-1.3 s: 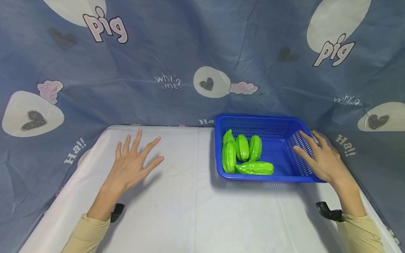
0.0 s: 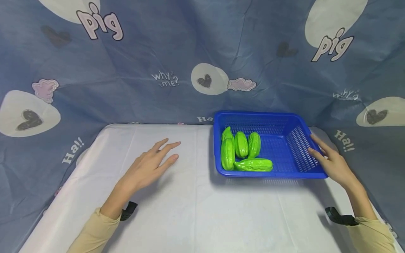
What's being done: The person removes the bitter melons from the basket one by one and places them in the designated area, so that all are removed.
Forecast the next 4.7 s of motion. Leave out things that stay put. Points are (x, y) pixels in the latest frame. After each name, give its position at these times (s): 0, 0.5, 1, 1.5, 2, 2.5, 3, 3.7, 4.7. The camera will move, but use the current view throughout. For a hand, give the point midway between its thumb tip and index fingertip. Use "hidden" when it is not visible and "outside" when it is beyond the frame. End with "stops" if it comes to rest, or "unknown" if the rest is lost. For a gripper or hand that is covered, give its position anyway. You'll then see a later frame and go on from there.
green bitter melon: (254, 165) (254, 165) (254, 165) (254, 165) (254, 165) (256, 164) (257, 163) (256, 151) (203, 132)
left hand: (175, 150) (192, 148) (213, 144) (246, 155) (257, 163) (258, 163) (259, 163) (252, 148) (195, 126)

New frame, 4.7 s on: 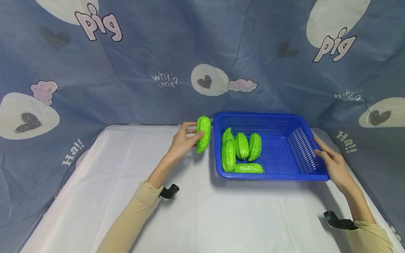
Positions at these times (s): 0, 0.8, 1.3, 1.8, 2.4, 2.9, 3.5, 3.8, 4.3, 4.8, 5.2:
left hand: (196, 127) (191, 131) (192, 131) (193, 132) (193, 132) (190, 131) (197, 125) (207, 124) (227, 131) (239, 145) (242, 151)

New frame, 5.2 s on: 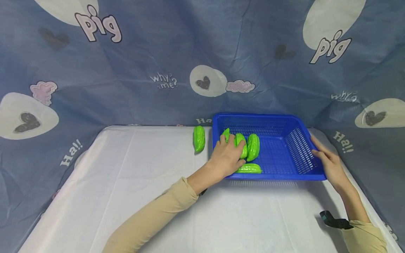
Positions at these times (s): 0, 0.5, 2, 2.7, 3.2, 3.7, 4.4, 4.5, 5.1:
green bitter melon: hidden hidden (232, 150) (232, 137) (223, 131) (200, 135) (171, 146) (171, 146) (181, 143)
left hand: (240, 152) (240, 156) (240, 151) (234, 138) (226, 132) (201, 129) (169, 134) (169, 135) (176, 133)

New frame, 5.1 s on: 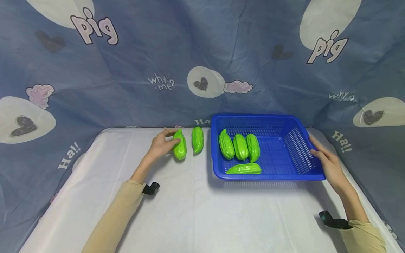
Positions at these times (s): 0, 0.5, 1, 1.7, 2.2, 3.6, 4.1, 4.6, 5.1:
left hand: (174, 134) (177, 133) (179, 131) (181, 131) (181, 131) (179, 127) (195, 124) (226, 138) (239, 150)

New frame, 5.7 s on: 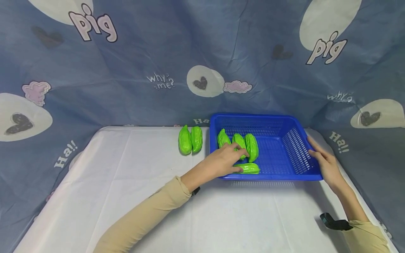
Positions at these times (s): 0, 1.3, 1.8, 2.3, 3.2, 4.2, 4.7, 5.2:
green bitter melon: (244, 169) (243, 167) (243, 167) (243, 164) (241, 155) (228, 134) (213, 129) (192, 127)
left hand: (242, 164) (244, 167) (243, 166) (244, 165) (240, 156) (229, 133) (213, 125) (191, 124)

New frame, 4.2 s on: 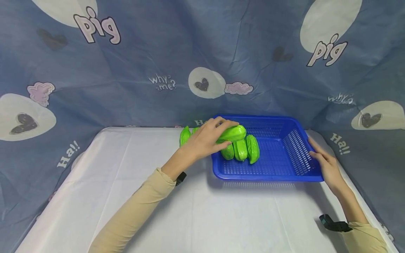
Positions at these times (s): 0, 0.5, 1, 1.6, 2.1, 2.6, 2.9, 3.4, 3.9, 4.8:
green bitter melon: (229, 135) (214, 130) (193, 128) (177, 131) (173, 137) (173, 141) stops
left hand: (230, 134) (214, 126) (193, 125) (171, 123) (166, 128) (166, 133) stops

